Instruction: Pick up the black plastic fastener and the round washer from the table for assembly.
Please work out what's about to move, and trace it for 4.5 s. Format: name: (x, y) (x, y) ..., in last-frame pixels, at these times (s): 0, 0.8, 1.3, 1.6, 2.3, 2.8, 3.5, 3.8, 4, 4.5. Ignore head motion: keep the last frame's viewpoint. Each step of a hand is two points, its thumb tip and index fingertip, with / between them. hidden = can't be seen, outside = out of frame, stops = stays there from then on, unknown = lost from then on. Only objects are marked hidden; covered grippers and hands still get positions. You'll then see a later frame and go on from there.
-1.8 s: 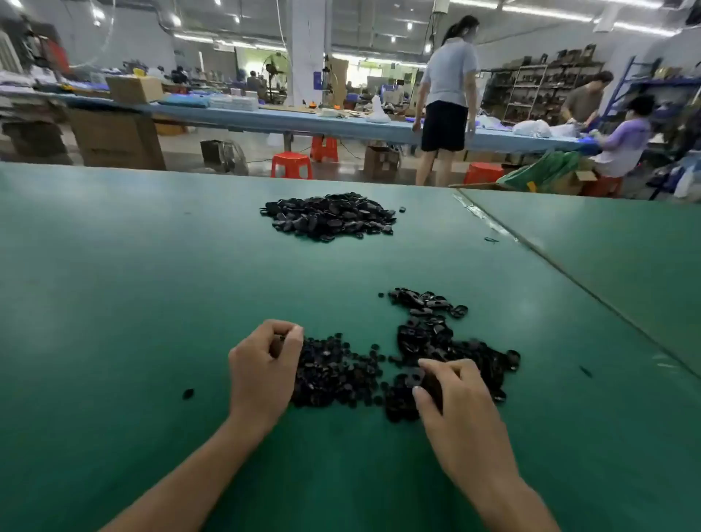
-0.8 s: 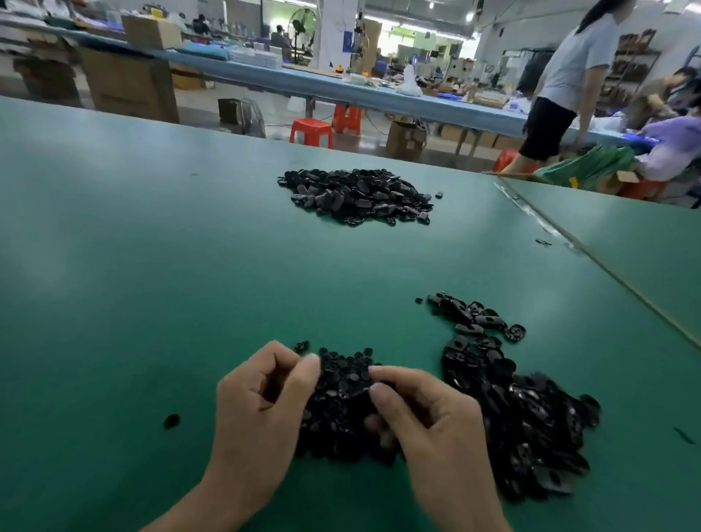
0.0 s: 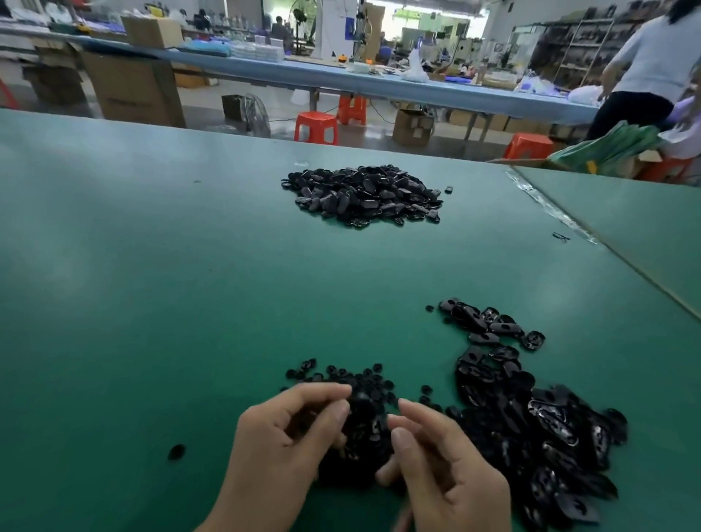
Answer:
black oval plastic fastener: (359, 406) (321, 373) (323, 376) (312, 381) (314, 391) (337, 386) (352, 410) (356, 412) stops
small round black washer: hidden hidden hidden hidden hidden (392, 407) (364, 410) (366, 414) hidden hidden
left hand: (345, 412)/(355, 393) (320, 393)/(316, 365) (314, 384)/(319, 372) (315, 387)/(311, 355) (320, 393)/(314, 367) (324, 388)/(326, 374) (354, 418)/(356, 388) (356, 424)/(360, 406) (357, 423)/(359, 391) (368, 426)/(365, 402)
right hand: (391, 441)/(387, 412) (366, 453)/(362, 445) (365, 427)/(367, 422) (373, 414)/(367, 420) (382, 421)/(370, 406) (397, 408)/(382, 413) (365, 418)/(361, 419) (367, 419)/(363, 420) (365, 419)/(363, 424) (369, 423)/(355, 420)

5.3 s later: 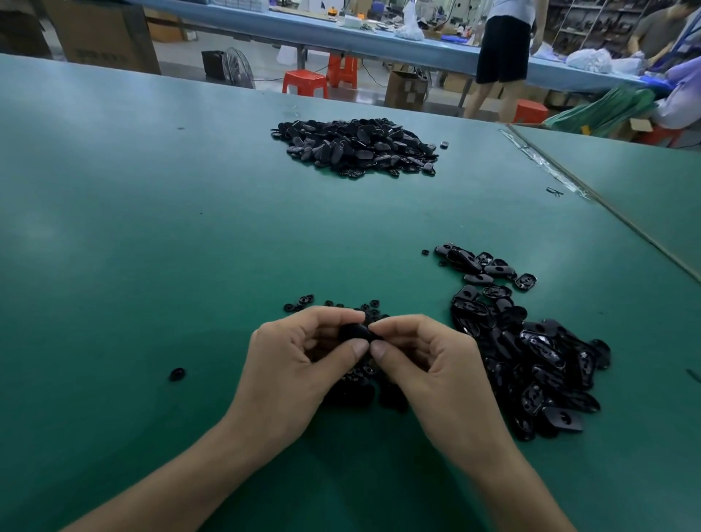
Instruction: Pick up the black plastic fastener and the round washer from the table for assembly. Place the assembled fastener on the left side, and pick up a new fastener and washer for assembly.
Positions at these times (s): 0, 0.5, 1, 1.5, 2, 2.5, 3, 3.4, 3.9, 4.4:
black oval plastic fastener: (360, 332) (363, 337) (361, 344) (314, 268) (269, 277) stops
black oval plastic fastener: hidden hidden hidden hidden hidden (467, 298) (407, 313) (373, 320) (347, 299) (339, 291)
left hand: (363, 347)/(367, 317) (366, 349)/(370, 315) (368, 354)/(367, 324) (310, 267)/(311, 256) (268, 263)/(257, 247) (322, 274)/(319, 290) (351, 299)/(346, 312) (357, 317)/(366, 307) (344, 292)/(347, 279) (336, 289)/(336, 271)
right hand: (372, 346)/(367, 330) (374, 348)/(369, 343) (376, 353)/(367, 341) (465, 319)/(461, 291) (462, 322)/(461, 302) (471, 308)/(480, 289) (410, 316)/(405, 298) (384, 331)/(382, 310) (369, 344)/(368, 326) (356, 352)/(352, 343)

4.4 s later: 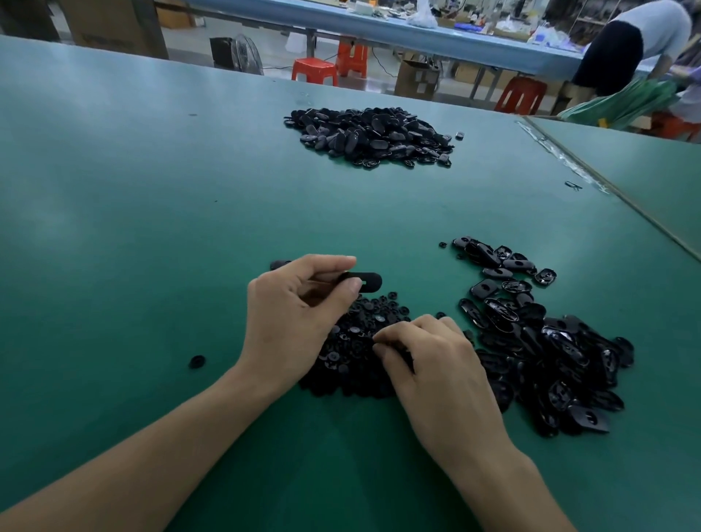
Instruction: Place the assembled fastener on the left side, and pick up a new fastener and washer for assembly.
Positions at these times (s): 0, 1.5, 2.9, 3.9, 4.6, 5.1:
black oval plastic fastener: (360, 282) (387, 302) (390, 316) (396, 323) (397, 322) (390, 319)
left hand: (357, 280)/(358, 261) (379, 306)/(389, 283) (393, 321)/(397, 304) (396, 329)/(405, 305) (393, 324)/(401, 300) (388, 321)/(395, 307)
right hand: (375, 344)/(371, 335) (404, 322)/(407, 314) (407, 333)/(398, 333) (400, 338)/(399, 323) (401, 331)/(399, 321) (404, 323)/(394, 306)

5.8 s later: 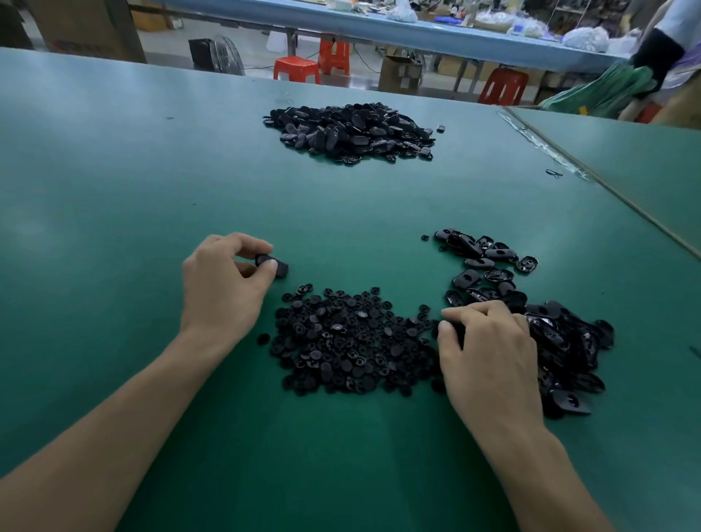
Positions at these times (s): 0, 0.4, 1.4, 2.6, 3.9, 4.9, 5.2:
black oval plastic fastener: hidden (452, 314) (378, 310) (358, 290) (360, 300) (365, 299) (376, 311)
left hand: (272, 258)/(274, 249) (271, 259)/(263, 233) (371, 305)/(375, 293) (346, 286)/(354, 272) (352, 296)/(361, 282) (359, 297)/(365, 280) (371, 311)/(380, 298)
right hand: (444, 321)/(445, 308) (449, 315)/(444, 296) (384, 321)/(384, 300) (390, 316)/(381, 312) (385, 327)/(391, 340) (391, 324)/(387, 306) (393, 315)/(390, 306)

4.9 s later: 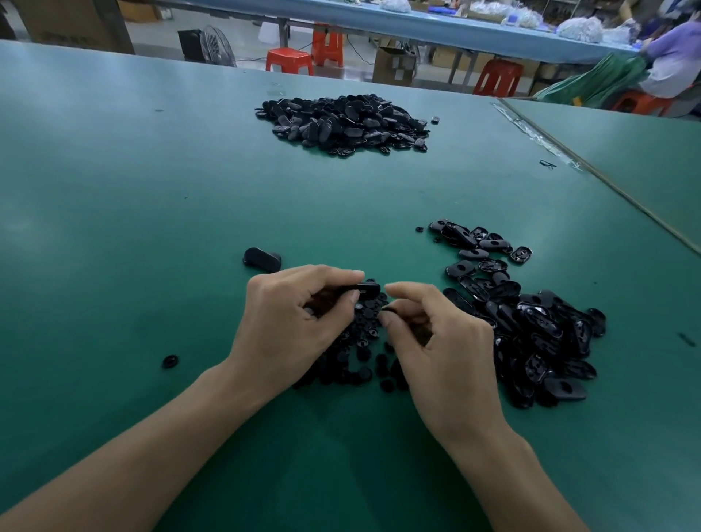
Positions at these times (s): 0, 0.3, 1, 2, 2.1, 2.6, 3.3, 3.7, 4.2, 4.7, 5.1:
black oval plastic fastener: (359, 290) (370, 301) (365, 302) (356, 293) (360, 297) (367, 303) (373, 295) (366, 297) (372, 299) (372, 302) (374, 305)
left hand: (353, 287)/(359, 270) (365, 301)/(373, 288) (363, 303)/(374, 290) (368, 297)/(373, 281) (367, 299)/(375, 283) (367, 301)/(380, 286) (371, 300)/(378, 284) (370, 299)/(373, 284) (370, 297)/(377, 281) (370, 306)/(376, 285) (374, 311)/(380, 289)
right hand: (385, 314)/(381, 296) (387, 306)/(384, 296) (380, 313)/(377, 307) (376, 313)/(369, 290) (376, 314)/(371, 294) (383, 306)/(376, 302) (381, 298)/(395, 318) (375, 311)/(380, 323) (378, 310)/(376, 284) (380, 313)/(374, 300) (382, 314)/(378, 307)

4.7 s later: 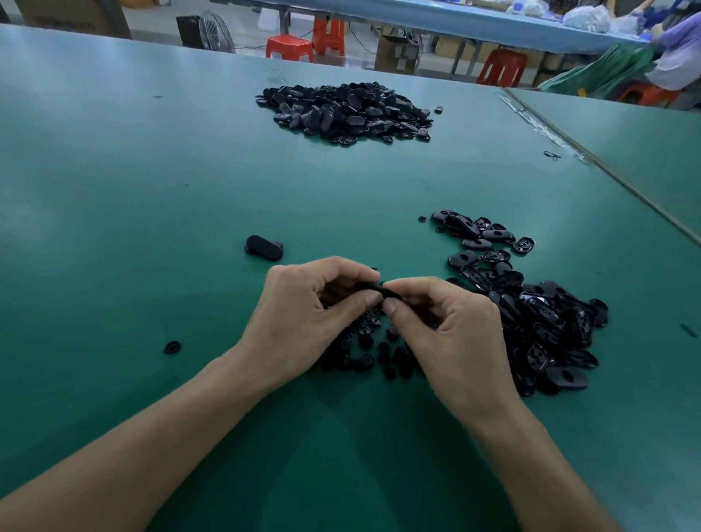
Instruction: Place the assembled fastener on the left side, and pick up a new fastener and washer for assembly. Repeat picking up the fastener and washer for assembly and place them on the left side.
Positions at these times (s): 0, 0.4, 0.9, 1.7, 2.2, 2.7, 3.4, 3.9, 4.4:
black oval plastic fastener: (376, 290) (378, 292) (354, 268) (273, 250) stops
black oval plastic fastener: hidden hidden hidden (448, 293) (405, 276) (375, 286) (371, 274) (358, 255) (379, 270)
left hand: (374, 295)/(380, 273) (377, 300)/(384, 277) (349, 268)/(352, 254) (265, 243)/(257, 216) (378, 262)/(365, 287) (365, 277)/(365, 285) (359, 269)/(365, 258) (351, 262)/(352, 257) (369, 271)/(369, 251)
right hand: (384, 302)/(378, 288) (385, 302)/(381, 295) (421, 281)/(419, 263) (452, 302)/(453, 286) (424, 279)/(422, 274) (377, 307)/(382, 281) (397, 289)/(394, 272) (379, 310)/(378, 312) (394, 288)/(391, 280)

